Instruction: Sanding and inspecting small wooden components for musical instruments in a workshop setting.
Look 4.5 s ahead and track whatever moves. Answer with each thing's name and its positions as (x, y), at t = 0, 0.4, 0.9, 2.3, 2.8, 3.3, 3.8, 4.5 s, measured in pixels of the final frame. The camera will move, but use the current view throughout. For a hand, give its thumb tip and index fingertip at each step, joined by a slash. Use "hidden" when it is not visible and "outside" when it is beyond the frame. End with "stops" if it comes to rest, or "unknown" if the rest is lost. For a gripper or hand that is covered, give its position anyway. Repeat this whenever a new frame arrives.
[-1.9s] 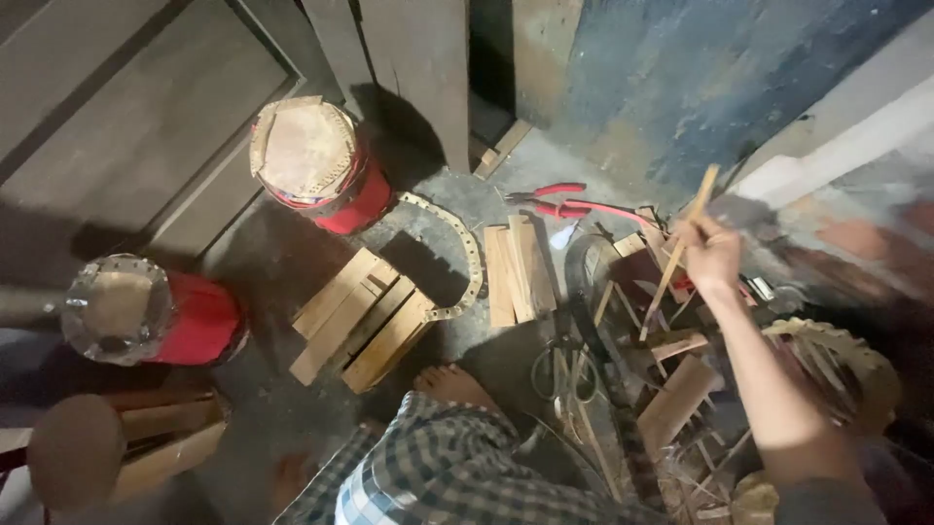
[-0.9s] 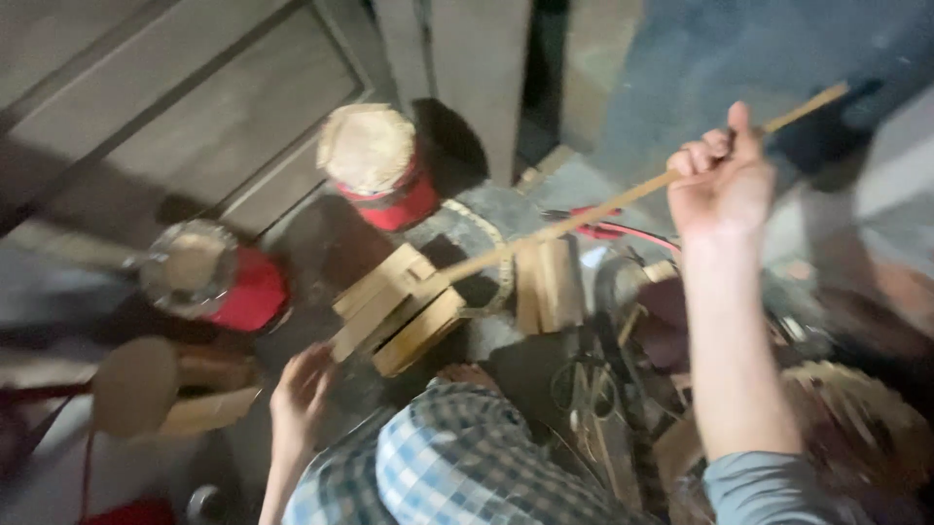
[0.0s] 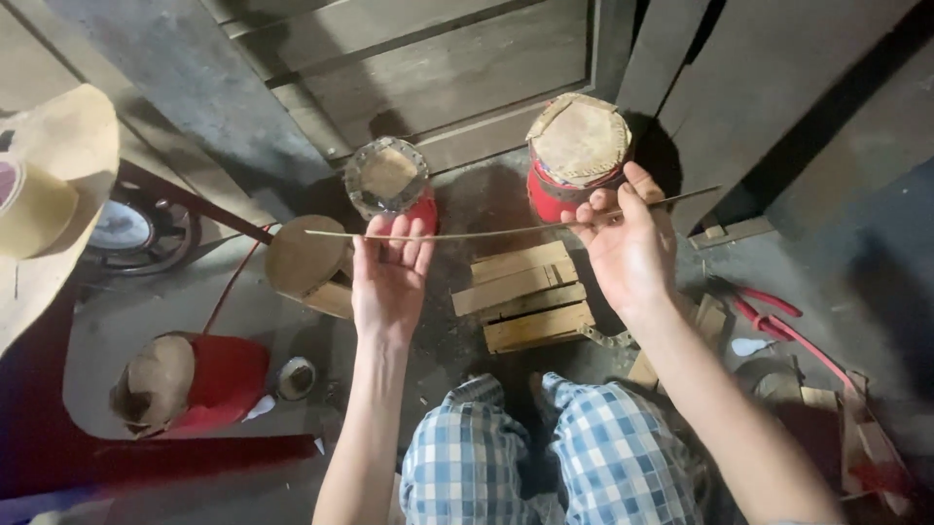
thin bamboo strip: (511, 230) (512, 307) (514, 346) (498, 362) (505, 342) (537, 301) (530, 221) (530, 215)
left hand: (349, 235)/(373, 223) (386, 224)/(407, 269) (446, 249)/(433, 288) (467, 262)/(476, 260) (482, 259)/(480, 254) (456, 236)/(455, 239) (436, 235)/(437, 233) (448, 247)/(451, 236)
right hand: (629, 183)/(630, 167) (555, 163)/(553, 124) (508, 220)/(470, 206) (504, 256)/(503, 260) (513, 256)/(513, 256) (516, 229)/(505, 204) (499, 310)/(535, 194) (504, 277)/(541, 174)

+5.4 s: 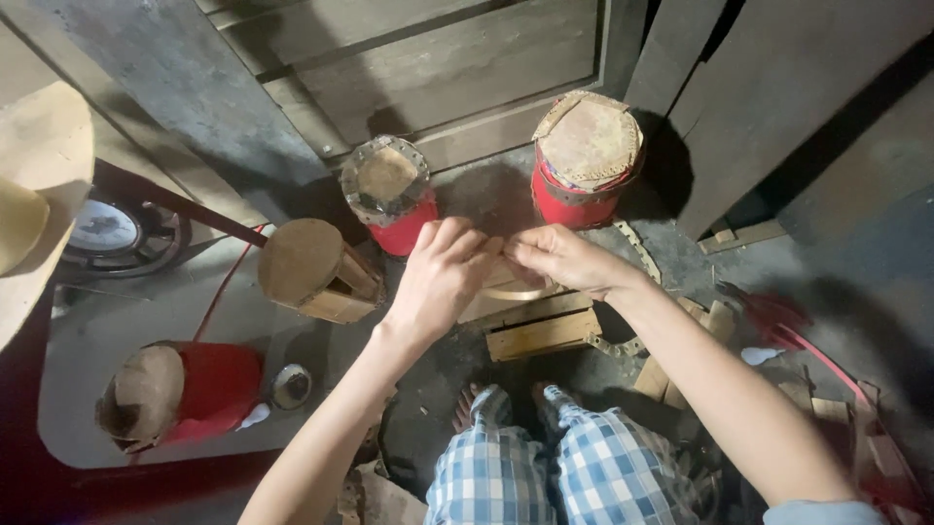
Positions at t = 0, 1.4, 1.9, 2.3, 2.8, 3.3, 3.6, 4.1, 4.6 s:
thin bamboo strip: (514, 293) (509, 253) (595, 215) (751, 343) (768, 422) (555, 249) (561, 248) (602, 279) (783, 427)
left hand: (499, 258)/(495, 255) (505, 272)/(502, 294) (517, 257)/(510, 232) (485, 330)/(481, 318) (457, 364)/(458, 351) (493, 305)/(506, 296) (481, 291)/(489, 286) (552, 311)/(554, 297) (474, 343)/(478, 332)
right hand: (513, 253)/(507, 270) (516, 270)/(530, 292) (567, 265)/(569, 279) (744, 367)/(746, 378) (766, 419)/(764, 413) (524, 307)/(519, 320) (514, 300)/(512, 314) (577, 320)/(567, 319) (770, 452)/(780, 451)

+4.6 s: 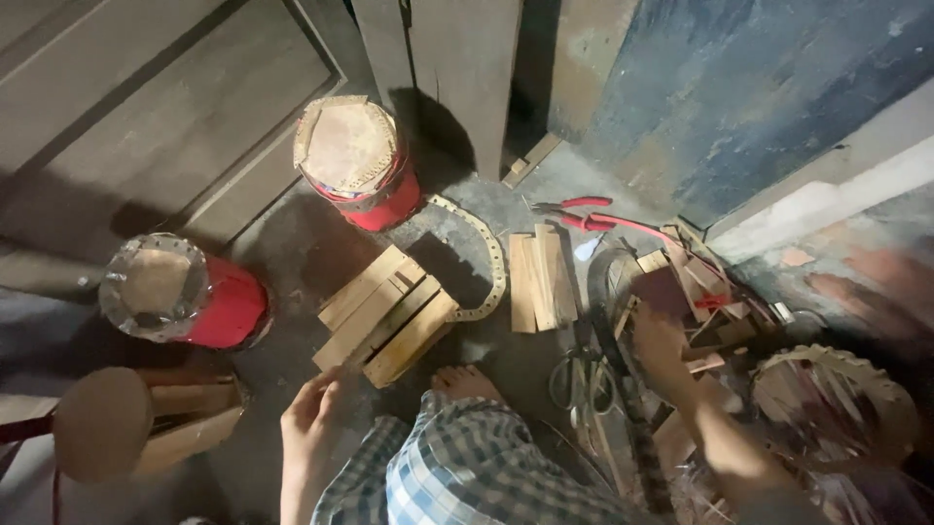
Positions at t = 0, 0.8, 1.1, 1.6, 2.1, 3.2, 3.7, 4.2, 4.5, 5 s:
thin bamboo strip: (630, 299) (661, 312) (657, 313) stops
flat wooden slat: (556, 274) (556, 274) (556, 274) (556, 274) (556, 274) (568, 261) (305, 333) (390, 330) (399, 334) (423, 313)
pale perforated leather strip: (493, 251) (493, 251) (493, 251) (495, 243) (509, 237) (498, 241) stops
left hand: (335, 389)/(338, 374) (329, 454)/(333, 449) unknown
right hand: (636, 321)/(643, 315) (588, 389)/(589, 349) (493, 314)/(502, 300) (501, 287)/(490, 273) (543, 280)/(522, 260) (591, 284)/(579, 295) (380, 348)/(361, 375) (414, 357)/(405, 364) (421, 355)/(420, 363) (442, 338)/(435, 341)

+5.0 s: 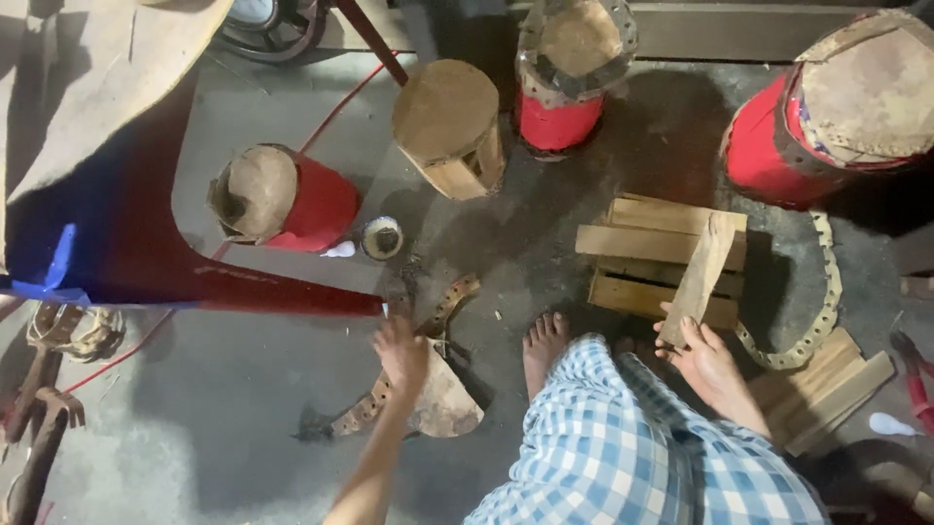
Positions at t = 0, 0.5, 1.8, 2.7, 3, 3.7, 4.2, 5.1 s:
flat wooden slat: (698, 280) (714, 277) (920, 145) (708, 216) (713, 214) (817, 145) (711, 159) (712, 148)
sandpaper piece, maroon with gray backing: (883, 516) (883, 516) (883, 516) (872, 517) (877, 524) outside (708, 191) (685, 171)
dark brown perforated leather strip: (384, 386) (436, 342) stops
left hand: (423, 339)/(400, 317) (454, 356)/(461, 346) (854, 208)/(844, 206) (715, 188)/(684, 206) (717, 184)/(690, 199) (785, 95)/(800, 144) (676, 145)/(686, 167) (679, 128)/(696, 155)
right hand: (686, 314)/(668, 307) (700, 314)/(678, 304) (760, 300)/(756, 278) (821, 516)/outside (829, 520)/outside outside (712, 215)/(686, 184) (674, 202)/(637, 178)

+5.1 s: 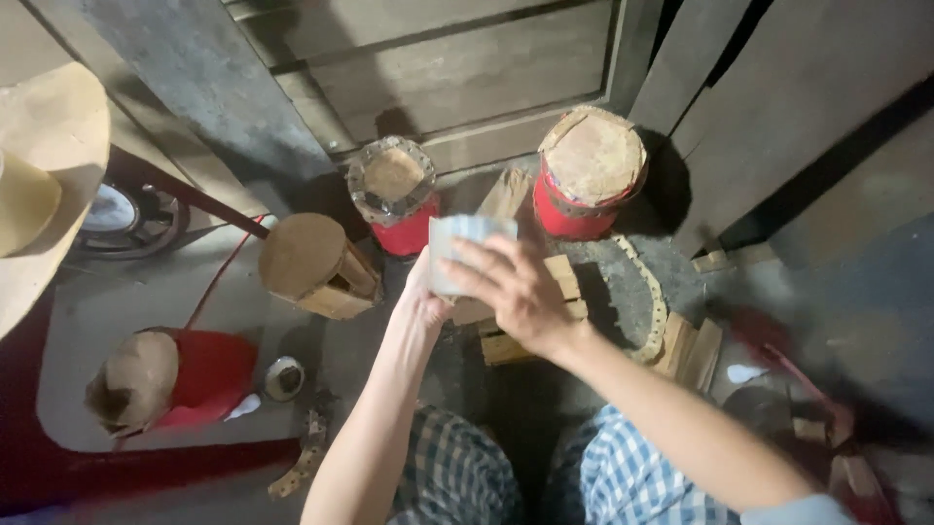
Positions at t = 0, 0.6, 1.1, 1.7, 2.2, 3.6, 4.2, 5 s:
flat wooden slat: (483, 233) (477, 231) (476, 247) (478, 241) (477, 241) (480, 233) (485, 239) (476, 252)
sandpaper piece, maroon with gray backing: (471, 254) (464, 258) (506, 203) (489, 224) (513, 187) (457, 259) (486, 231) (514, 198)
right hand: (477, 276)/(439, 269) (479, 279)/(434, 272) (516, 226)/(488, 208) (492, 253)/(467, 242) (530, 219)/(507, 188) (469, 285)/(432, 275) (494, 257)/(453, 251) (528, 217)/(490, 202)

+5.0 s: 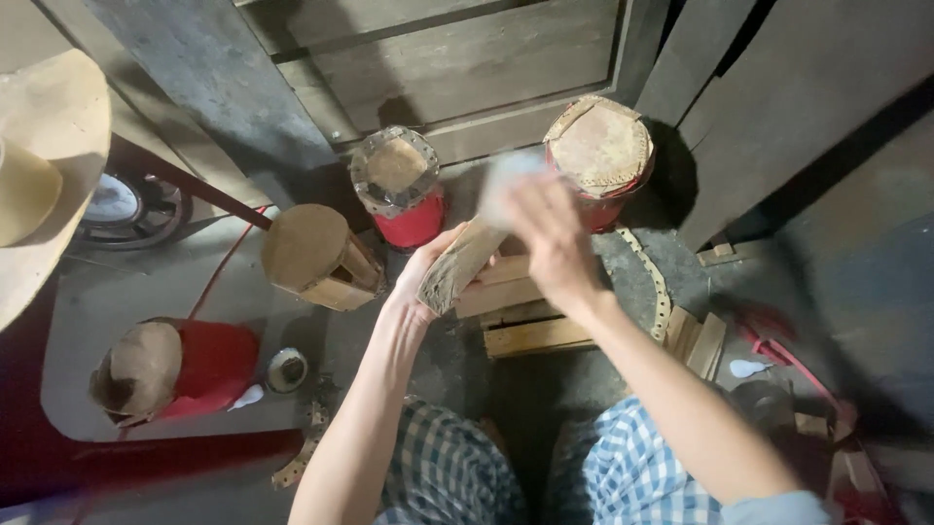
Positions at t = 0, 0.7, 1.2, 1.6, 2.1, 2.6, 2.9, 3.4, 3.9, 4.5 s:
sandpaper piece, maroon with gray backing: (518, 190) (513, 202) (504, 218) (483, 238) (524, 197) (500, 220) (503, 214) (549, 176) (503, 206) (507, 214)
right hand: (530, 210)/(492, 195) (515, 224)/(482, 210) (504, 240)/(475, 226) (488, 262)/(452, 255) (517, 215)/(490, 200) (499, 242)/(456, 233) (495, 245)/(462, 226) (553, 199)/(524, 171) (501, 230)/(460, 220) (514, 231)/(474, 212)

